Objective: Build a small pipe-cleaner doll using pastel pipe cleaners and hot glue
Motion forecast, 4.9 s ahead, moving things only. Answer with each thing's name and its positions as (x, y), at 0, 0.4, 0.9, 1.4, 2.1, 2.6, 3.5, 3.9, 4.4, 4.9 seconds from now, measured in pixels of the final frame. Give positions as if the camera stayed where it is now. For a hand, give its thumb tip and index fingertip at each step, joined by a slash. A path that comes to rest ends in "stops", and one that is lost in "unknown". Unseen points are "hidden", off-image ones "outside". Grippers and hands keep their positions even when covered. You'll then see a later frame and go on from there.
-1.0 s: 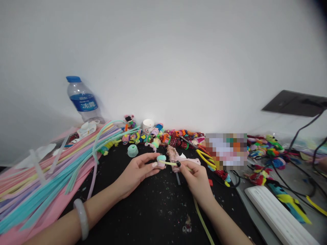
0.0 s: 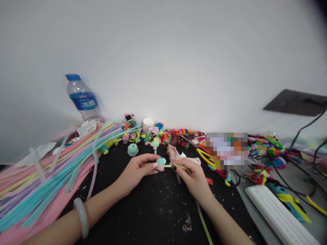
mint and pink pipe-cleaner doll body: (161, 164) (161, 166) (161, 171) (161, 170) (161, 167) (160, 165) (161, 166) (163, 169) (165, 172) (166, 176)
pale yellow pipe cleaner: (170, 166) (170, 168) (169, 171) (169, 170) (169, 167) (168, 167) (166, 169) (167, 170) (168, 173) (170, 176)
left hand: (159, 164)/(161, 158) (157, 160)/(162, 159) (159, 163)/(163, 163) (159, 166)/(163, 162) (159, 165)/(161, 160) (157, 165)/(160, 158) (157, 165)/(161, 160) (160, 167)/(162, 161) (162, 171)/(164, 164) (164, 173)/(166, 168)
right hand: (176, 167)/(171, 165) (176, 167)/(172, 168) (176, 169)/(171, 171) (177, 168)/(172, 170) (176, 169)/(169, 169) (178, 171)/(169, 168) (172, 175)/(165, 168) (172, 172)/(165, 170) (172, 170)/(167, 172) (170, 172)/(166, 181)

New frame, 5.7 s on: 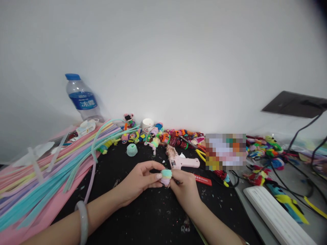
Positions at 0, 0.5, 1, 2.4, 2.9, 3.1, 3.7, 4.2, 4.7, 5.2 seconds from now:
mint and pink pipe-cleaner doll body: (166, 177) (163, 172) (160, 163) (162, 168) (162, 169) (162, 169) (161, 167) (161, 167) (162, 180) (162, 181)
pale yellow pipe cleaner: (168, 177) (176, 202) (182, 195) (167, 169) (165, 170) (165, 170) (164, 169) (178, 200) (179, 207) (180, 206)
left hand: (163, 175)/(164, 171) (160, 170)/(162, 165) (155, 162)/(158, 157) (160, 167)/(160, 163) (160, 168)/(161, 164) (160, 167)/(160, 163) (159, 167)/(161, 162) (158, 166)/(160, 160) (161, 176)/(165, 171) (159, 180)/(162, 175)
right hand: (169, 175)/(167, 187) (166, 174)/(163, 177) (174, 169)/(169, 171) (172, 171)/(166, 172) (168, 172)/(162, 173) (168, 173)/(161, 177) (168, 174)/(160, 174) (166, 173)/(164, 170) (164, 175)/(165, 178) (165, 174)/(165, 176)

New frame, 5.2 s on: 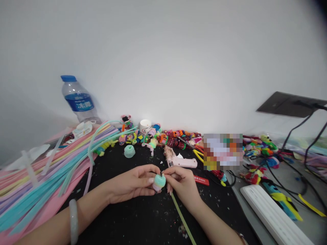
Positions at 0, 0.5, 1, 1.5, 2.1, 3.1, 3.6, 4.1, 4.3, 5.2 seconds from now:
mint and pink pipe-cleaner doll body: (159, 182) (157, 172) (150, 160) (150, 163) (151, 168) stops
pale yellow pipe cleaner: (177, 206) (179, 205) (173, 199) (159, 197) (151, 204) (140, 180) (142, 182) (133, 192) (130, 197) (167, 179)
red lighter: (201, 180) (201, 180) (201, 180) (201, 180) (201, 180) (201, 180) (201, 180) (201, 180) (194, 178) (185, 176)
left hand: (156, 181)/(160, 175) (153, 171)/(157, 163) (149, 159)/(152, 155) (158, 175)/(160, 176) (157, 184)/(157, 193) (150, 158)/(148, 169) (152, 161)/(150, 172) (151, 161)/(149, 170) (153, 165)/(152, 172) (161, 180)/(162, 187)
right hand: (163, 175)/(163, 176) (166, 173)/(165, 175) (168, 168)/(170, 172) (169, 168)/(167, 166) (165, 174)/(163, 173) (183, 227)/(179, 222) unknown

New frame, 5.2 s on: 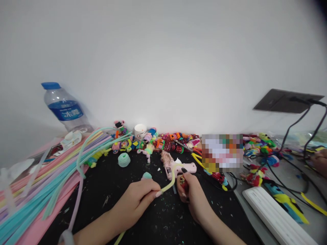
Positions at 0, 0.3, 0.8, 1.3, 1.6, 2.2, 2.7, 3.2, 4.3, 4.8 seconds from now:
pale yellow pipe cleaner: (165, 189) (166, 190) (168, 192) (168, 192) (168, 193) (168, 194) (169, 194) (168, 191) (172, 194) (172, 194)
left hand: (157, 191)/(159, 199) (159, 192)/(160, 202) (160, 194)/(160, 205) (161, 194)/(160, 205) (161, 194)/(160, 205) (161, 195)/(160, 205) (161, 195)/(160, 206) (163, 193)/(162, 206) (166, 196)/(166, 209) (167, 197)/(164, 211)
right hand: (182, 169)/(184, 193) (181, 172)/(182, 192) (181, 173)/(183, 192) (180, 173)/(183, 191) (180, 173)/(183, 190) (180, 172)/(182, 191) (179, 176)/(183, 191) (183, 170)/(185, 196) (178, 171)/(181, 196) (176, 174)/(181, 195)

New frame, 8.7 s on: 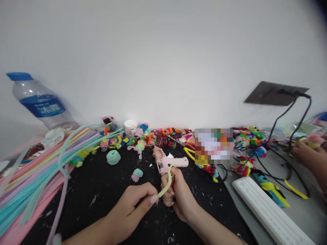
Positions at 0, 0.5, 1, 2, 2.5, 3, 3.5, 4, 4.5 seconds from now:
pale yellow pipe cleaner: (161, 193) (162, 193) (162, 193) (161, 194) (161, 193) (161, 192) (161, 192) (156, 182) (151, 175)
left hand: (156, 196)/(154, 209) (157, 196)/(154, 210) (156, 196)/(154, 210) (156, 197)/(154, 210) (156, 197)/(154, 209) (155, 196)/(154, 209) (156, 195)/(154, 209) (151, 186)/(150, 198) (147, 181)/(147, 191)
right hand: (168, 167)/(171, 189) (168, 171)/(171, 190) (168, 170)/(171, 189) (168, 171)/(171, 190) (168, 170)/(171, 190) (168, 169)/(171, 190) (168, 169)/(169, 188) (174, 162)/(172, 187) (175, 169)/(176, 177)

